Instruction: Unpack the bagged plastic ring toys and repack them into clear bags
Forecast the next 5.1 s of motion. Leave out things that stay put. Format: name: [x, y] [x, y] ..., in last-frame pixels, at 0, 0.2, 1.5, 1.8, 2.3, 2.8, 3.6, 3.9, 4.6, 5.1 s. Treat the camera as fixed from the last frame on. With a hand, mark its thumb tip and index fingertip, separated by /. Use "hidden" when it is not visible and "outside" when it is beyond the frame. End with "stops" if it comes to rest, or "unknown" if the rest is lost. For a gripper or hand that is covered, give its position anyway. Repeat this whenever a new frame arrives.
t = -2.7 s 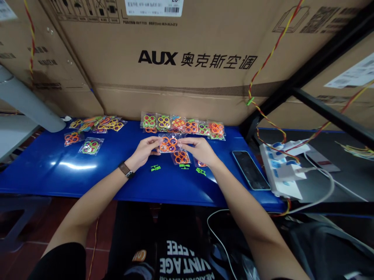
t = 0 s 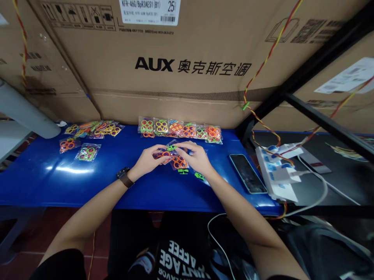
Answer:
clear bag of orange rings: [165, 156] [164, 156] [167, 156] [165, 157] [172, 161] [173, 154] [170, 155] [169, 154] [171, 162] [155, 165]
small green plastic connector: [172, 148] [170, 149] [165, 146] [164, 149] [166, 149] [168, 149] [165, 147] [164, 147] hidden hidden
left hand: [170, 158]/[168, 149] [170, 158]/[168, 149] [167, 149]/[168, 145] [163, 147]/[164, 146] [166, 158]/[167, 149] [165, 152]/[162, 150] [162, 146]/[159, 147] [160, 145]/[158, 145] [167, 157]/[165, 156] [150, 157]/[152, 154]
right hand: [176, 149]/[172, 147] [175, 151]/[170, 148] [173, 150]/[174, 137] [173, 150]/[171, 147] [173, 151]/[172, 152] [177, 145]/[177, 146] [177, 146]/[174, 146] [178, 146]/[173, 148] [172, 153]/[173, 150] [181, 156]/[178, 154]

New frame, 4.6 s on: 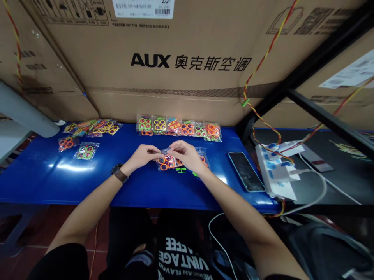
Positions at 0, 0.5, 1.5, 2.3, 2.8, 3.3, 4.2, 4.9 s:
clear bag of orange rings: [167, 161] [151, 164] [142, 158] stops
clear bag of orange rings: [178, 160] [178, 160] [168, 156] [169, 162] [169, 166] [167, 158] [171, 154] [176, 157]
small green plastic connector: [181, 170] [181, 170] [172, 162] [170, 146] [172, 145] [177, 142] stops
left hand: [165, 156]/[163, 155] [148, 156]/[150, 153] [168, 143]/[167, 146] [169, 146]/[167, 148] [170, 147]/[168, 150] [166, 142]/[167, 144] [167, 146]/[166, 139] [165, 153]/[166, 152]
right hand: [169, 152]/[171, 148] [178, 155]/[175, 153] [177, 162]/[175, 159] [174, 147]/[172, 145] [174, 148]/[173, 145] [178, 146]/[176, 144] stops

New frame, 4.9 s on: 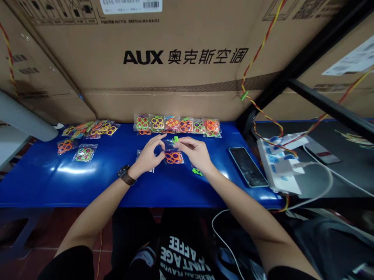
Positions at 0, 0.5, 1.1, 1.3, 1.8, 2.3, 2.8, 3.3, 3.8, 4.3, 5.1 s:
clear bag of orange rings: [174, 156] [171, 155] [172, 157] [173, 157] [171, 156] [169, 154] [169, 151] [167, 150] [168, 151] [169, 153] [166, 154]
small green plastic connector: [176, 140] [174, 141] [171, 152] [171, 153] [171, 152] [171, 150] [170, 145] stops
left hand: [163, 152]/[164, 151] [165, 153]/[166, 152] [165, 153]/[168, 153] [166, 153]/[168, 153] [165, 152]/[165, 150] [165, 149]/[162, 140] [165, 142]/[165, 142] [163, 141]/[163, 141] [163, 141]/[164, 142] [162, 142]/[162, 138] [168, 146]/[159, 143]
right hand: [175, 144]/[175, 143] [177, 143]/[173, 141] [176, 147]/[171, 145] [174, 149]/[172, 148] [173, 150]/[171, 149] [174, 149]/[172, 148] [177, 143]/[178, 136] [175, 142]/[176, 142] [175, 142]/[174, 137] [179, 142]/[175, 143] [171, 146]/[175, 145]

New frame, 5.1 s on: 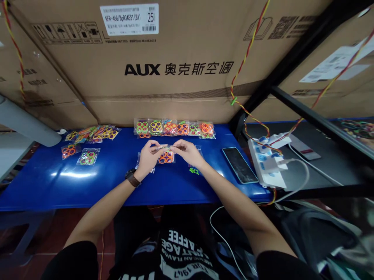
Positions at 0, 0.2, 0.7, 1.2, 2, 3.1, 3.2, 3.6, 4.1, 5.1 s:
clear bag of orange rings: [166, 156] [169, 156] [164, 165] stops
clear bag of orange rings: [198, 152] [198, 152] [198, 152] [197, 155] [161, 156] [163, 157] [163, 156] [162, 154] [168, 150] [167, 149]
small green plastic connector: [168, 148] [169, 149] [163, 158] stops
small green plastic connector: [194, 170] [194, 170] [194, 170] [197, 170] [167, 145] [163, 153] [164, 152] [162, 151] [168, 146] [167, 144]
left hand: [167, 148]/[159, 145] [167, 148]/[162, 138] [163, 155]/[165, 148] [190, 146]/[190, 148] [161, 144]/[162, 147] [159, 144]/[160, 146] [159, 144]/[160, 146] [155, 141]/[157, 144] [164, 143]/[163, 143] [161, 144]/[161, 145]
right hand: [171, 148]/[174, 147] [173, 148]/[175, 148] [199, 169]/[197, 166] [198, 172]/[198, 174] [169, 150]/[168, 147] [168, 151]/[163, 150] [172, 148]/[168, 146] [168, 151]/[168, 144] [174, 141]/[174, 142] [171, 143]/[174, 142]

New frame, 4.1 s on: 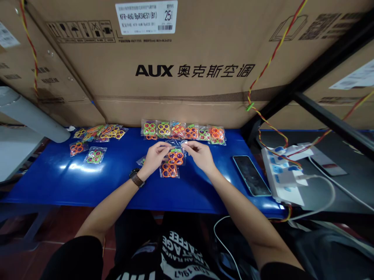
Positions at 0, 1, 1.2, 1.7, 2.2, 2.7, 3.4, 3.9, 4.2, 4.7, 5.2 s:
clear bag of orange rings: [141, 162] [141, 162] [141, 162] [147, 162] [152, 163] [156, 144] [195, 132] [194, 130] [178, 130] stops
clear bag of orange rings: [169, 170] [169, 170] [169, 170] [169, 170] [169, 170] [169, 170] [169, 170] [169, 170] [169, 170] [168, 170] [188, 168]
clear bag of orange rings: [176, 155] [175, 153] [176, 154] [178, 153] [194, 161] [195, 161] [204, 132] [205, 131] [192, 131] stops
left hand: [171, 147]/[170, 147] [169, 148]/[168, 149] [175, 151]/[168, 151] [168, 144]/[163, 142] [153, 175]/[153, 161] [149, 152]/[156, 145] [196, 134]/[196, 127] [197, 137]/[195, 127] [190, 138]/[189, 125] [167, 140]/[170, 134] [176, 144]/[182, 140]
right hand: [182, 146]/[182, 147] [179, 148]/[182, 146] [177, 151]/[181, 146] [184, 143]/[183, 144] [195, 153]/[196, 146] [201, 166]/[191, 158] [205, 130]/[201, 125] [201, 135]/[200, 126] [203, 140]/[205, 124] [171, 181]/[163, 162] [194, 171]/[188, 164]

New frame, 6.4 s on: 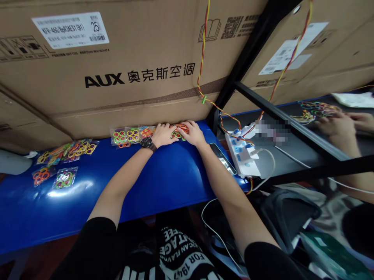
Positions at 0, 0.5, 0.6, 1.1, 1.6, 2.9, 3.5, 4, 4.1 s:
left hand: [178, 139]/[175, 129] [176, 137]/[176, 129] [176, 137]/[175, 127] [177, 141]/[174, 127] [186, 141]/[184, 128] [182, 138]/[182, 129] [183, 137]/[178, 129] [179, 141]/[178, 133] [178, 141]/[178, 134]
right hand: [179, 129]/[180, 125] [179, 128]/[180, 124] [179, 128]/[180, 123] [183, 129]/[180, 126] [185, 129]/[181, 125] [185, 125]/[187, 122] [183, 126]/[186, 124] [189, 122]/[188, 119] [188, 124]/[187, 121]

